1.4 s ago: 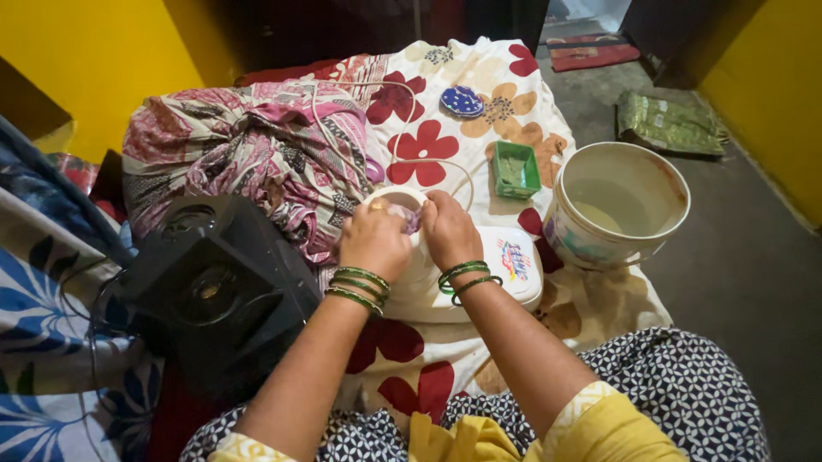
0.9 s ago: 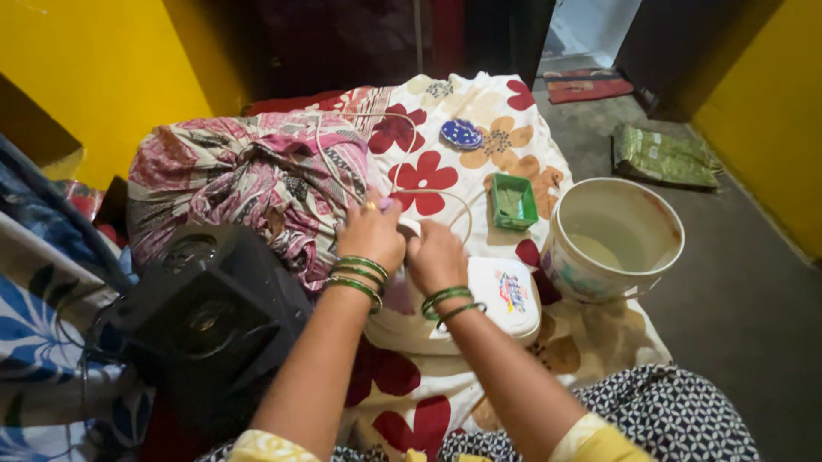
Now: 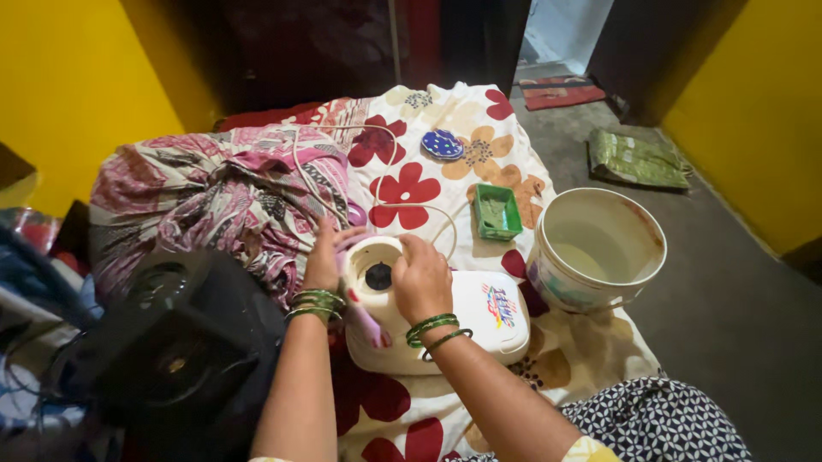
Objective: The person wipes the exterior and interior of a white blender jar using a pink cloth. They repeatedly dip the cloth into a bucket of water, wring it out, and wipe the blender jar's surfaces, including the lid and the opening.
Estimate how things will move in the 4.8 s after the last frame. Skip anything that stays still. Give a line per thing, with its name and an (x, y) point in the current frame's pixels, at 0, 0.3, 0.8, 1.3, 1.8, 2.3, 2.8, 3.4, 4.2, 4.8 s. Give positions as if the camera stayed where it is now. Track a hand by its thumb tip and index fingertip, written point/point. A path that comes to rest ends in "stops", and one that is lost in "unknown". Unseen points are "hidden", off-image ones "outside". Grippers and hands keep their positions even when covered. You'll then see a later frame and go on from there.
pink cleaning cloth: (357, 298) (358, 352) (377, 362) (391, 272) (412, 232) (455, 318) (450, 268) (497, 277) (475, 347) (475, 318)
left hand: (319, 221)/(364, 231) (328, 273)/(363, 275) (351, 304)/(345, 306) (368, 228)/(386, 222) (411, 241)/(380, 220) (413, 242)/(381, 226) stops
right hand: (404, 259)/(404, 239) (407, 259)/(408, 238) (405, 254)/(411, 235) (411, 274)/(424, 239) (434, 236)/(410, 227) (414, 251)/(412, 269) (453, 274)/(459, 272) (489, 286)/(489, 281) (463, 378)/(450, 367) (518, 290)/(518, 267)

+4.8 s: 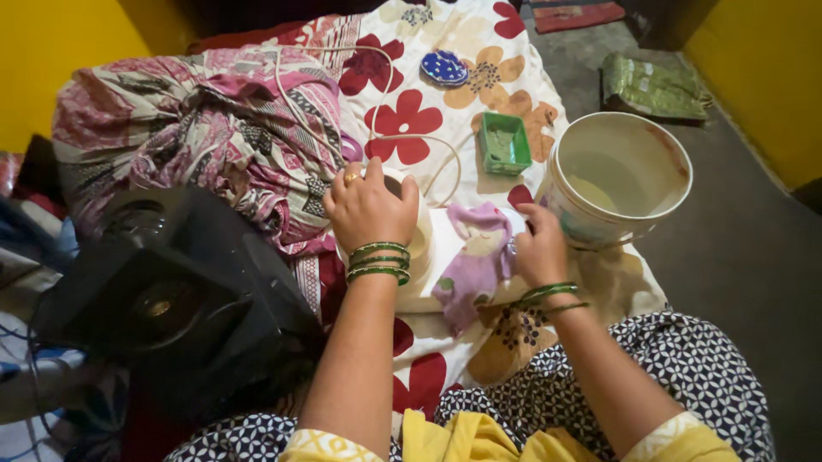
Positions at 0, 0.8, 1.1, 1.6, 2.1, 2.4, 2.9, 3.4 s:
pink cleaning cloth: (475, 261) (468, 247) (505, 269) (458, 251) (449, 243) (477, 260) (487, 298) (480, 251)
right hand: (521, 232)/(522, 207) (477, 277)/(479, 251) (517, 247)/(523, 238) (467, 292)/(467, 253) (446, 285)/(443, 251) (489, 254)/(492, 224) (513, 275)/(526, 283) (508, 247)/(514, 247)

